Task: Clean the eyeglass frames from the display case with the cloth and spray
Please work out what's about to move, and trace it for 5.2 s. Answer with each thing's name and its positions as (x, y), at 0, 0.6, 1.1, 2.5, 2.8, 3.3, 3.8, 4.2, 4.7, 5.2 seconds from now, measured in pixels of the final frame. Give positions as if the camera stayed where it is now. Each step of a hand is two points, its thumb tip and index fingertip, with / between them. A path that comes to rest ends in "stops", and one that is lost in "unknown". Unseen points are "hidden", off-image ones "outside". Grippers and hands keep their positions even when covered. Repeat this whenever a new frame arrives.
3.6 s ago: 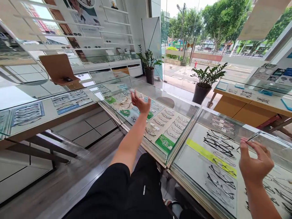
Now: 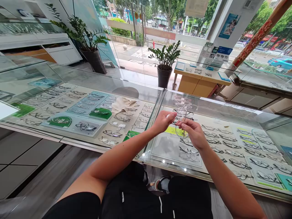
thin-rimmed eyeglasses: (182, 121) (182, 122) (188, 117) (190, 116) (190, 116) (194, 113) (199, 113) (189, 116) (185, 118) (184, 120)
small spray bottle: (169, 117) (170, 118) (175, 124) (148, 99) stops
beige cleaning cloth: (125, 108) (125, 108) (125, 108) (120, 107) (121, 110) (141, 102) (169, 120) (179, 116) (182, 116) (182, 119)
left hand: (177, 112)/(169, 124) (178, 113)/(169, 125) (185, 124)/(170, 129) (136, 98)/(133, 93) (136, 101)/(134, 101) (133, 90)/(137, 86) (173, 105)/(165, 111) (176, 108)/(175, 112) (177, 111)/(175, 114) (182, 114)/(179, 112)
right hand: (181, 124)/(179, 127) (181, 125)/(178, 129) (189, 119)/(186, 122) (193, 117)/(190, 118) (193, 118)/(189, 119) (196, 116)/(192, 117) (200, 117)/(196, 119) (191, 122)/(186, 124) (186, 123)/(183, 126) (185, 125)/(183, 129)

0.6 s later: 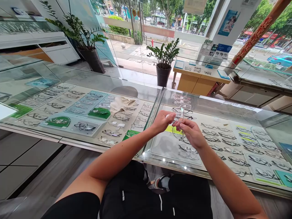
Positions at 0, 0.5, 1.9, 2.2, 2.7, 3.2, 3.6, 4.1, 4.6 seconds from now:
thin-rimmed eyeglasses: (181, 120) (187, 116) (189, 114) (188, 115) (193, 111) (198, 112) (188, 115) (184, 117) (183, 118)
small spray bottle: (169, 117) (174, 123) (147, 98) stops
beige cleaning cloth: (124, 107) (124, 107) (119, 107) (119, 109) (139, 101) (168, 119) (178, 114) (181, 115) (180, 118)
left hand: (176, 112)/(168, 123) (184, 123)/(169, 128) (135, 97)/(131, 92) (135, 100)/(133, 101) (131, 89)/(135, 85) (171, 104)/(164, 110) (175, 107)/(174, 111) (176, 110)/(174, 112) (181, 112)/(178, 111)
right hand: (180, 124)/(177, 128) (188, 117)/(185, 120) (192, 116)/(189, 117) (191, 116)/(188, 117) (195, 115)/(190, 116) (199, 115)/(195, 117) (189, 121)/(185, 123) (185, 122)/(182, 125) (183, 123)/(182, 127)

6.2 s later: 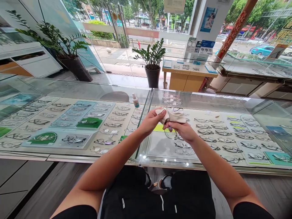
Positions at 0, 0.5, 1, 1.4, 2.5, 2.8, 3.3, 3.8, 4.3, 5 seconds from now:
thin-rimmed eyeglasses: (170, 123) (169, 124) (168, 125) (170, 122) (171, 122) (168, 125) (182, 107) (182, 107) (179, 109) (177, 110)
beige cleaning cloth: (171, 116) (170, 117) (170, 118) (171, 115) (172, 114) (170, 117) (169, 113) (171, 124) (170, 128) (169, 130)
left hand: (167, 111)/(166, 118) (168, 112)/(165, 117) (169, 114)/(165, 115) (169, 115)/(167, 113) (169, 115)/(167, 114) (165, 108)/(164, 116) (165, 109)/(167, 110) (172, 119)/(172, 120) (175, 123)/(173, 121) (175, 125)/(172, 123)
right hand: (168, 123)/(166, 128) (167, 124)/(165, 128) (167, 124)/(165, 125) (169, 121)/(168, 122) (170, 120)/(167, 122) (167, 123)/(165, 129) (187, 109)/(183, 115) (185, 108)/(182, 112) (182, 109)/(178, 115) (181, 111)/(177, 116)

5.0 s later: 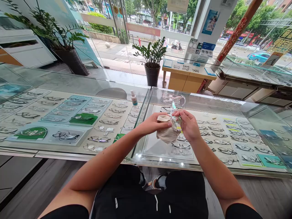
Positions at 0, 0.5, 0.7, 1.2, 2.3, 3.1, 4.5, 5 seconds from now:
thin-rimmed eyeglasses: (177, 110) (180, 108) (182, 108) (183, 108) (176, 109) (176, 108) (179, 106) (178, 107)
beige cleaning cloth: (167, 130) (170, 129) (171, 126) (172, 124) (172, 125) (171, 125) (175, 123) (173, 122)
left hand: (174, 125)/(170, 123) (169, 115)/(169, 119) (167, 117)/(166, 116) (167, 118)/(169, 118) (177, 124)/(176, 125) (175, 125)/(173, 125) (174, 124)/(177, 121) (177, 122)/(173, 124)
right hand: (181, 111)/(176, 116) (183, 109)/(178, 114) (184, 108)/(179, 113) (182, 110)/(176, 114) (179, 111)/(174, 117) (176, 115)/(170, 118) (181, 110)/(174, 114) (179, 111)/(173, 114)

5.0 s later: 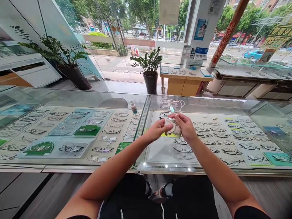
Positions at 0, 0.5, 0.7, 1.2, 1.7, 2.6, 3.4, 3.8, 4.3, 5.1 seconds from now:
thin-rimmed eyeglasses: (175, 111) (174, 112) (174, 113) (176, 113) (176, 114) (167, 107) (161, 105) (163, 105) stops
beige cleaning cloth: (172, 127) (170, 128) (170, 129) (172, 130) (171, 132) (159, 122) (153, 116) (154, 117) stops
left hand: (174, 126)/(172, 128) (174, 124)/(170, 128) (173, 122)/(169, 128) (170, 120)/(170, 128) (172, 124)/(172, 127) (160, 111)/(160, 118) (151, 103)/(152, 111) (153, 104)/(154, 113) stops
right hand: (175, 115)/(171, 119) (174, 116)/(169, 119) (174, 117)/(168, 119) (174, 118)/(169, 119) (173, 120)/(170, 121) (178, 115)/(175, 114) (170, 123)/(170, 122) (171, 123)/(170, 124) (169, 124)/(169, 125) (172, 120)/(171, 122)

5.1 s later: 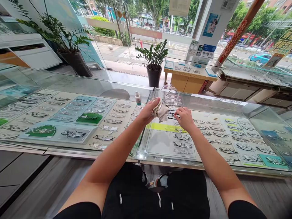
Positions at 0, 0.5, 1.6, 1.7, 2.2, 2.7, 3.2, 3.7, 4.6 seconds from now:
thin-rimmed eyeglasses: (170, 100) (174, 104) (178, 107) stops
beige cleaning cloth: (161, 110) (168, 117) (175, 121) (176, 121) (173, 122) (178, 122) (177, 122) (174, 123) (177, 121)
left hand: (161, 97)/(160, 106) (170, 108)/(169, 113) (179, 120)/(174, 121) (180, 121)/(174, 121) (178, 116)/(173, 121) (177, 119)/(175, 122) (180, 124)/(176, 121) (180, 119)/(173, 120) (180, 124)/(176, 120)
right hand: (175, 115)/(174, 117) (176, 111)/(174, 112) (178, 111)/(177, 113) (178, 112)/(177, 113) (178, 113)/(178, 115) (181, 110)/(181, 114) stops

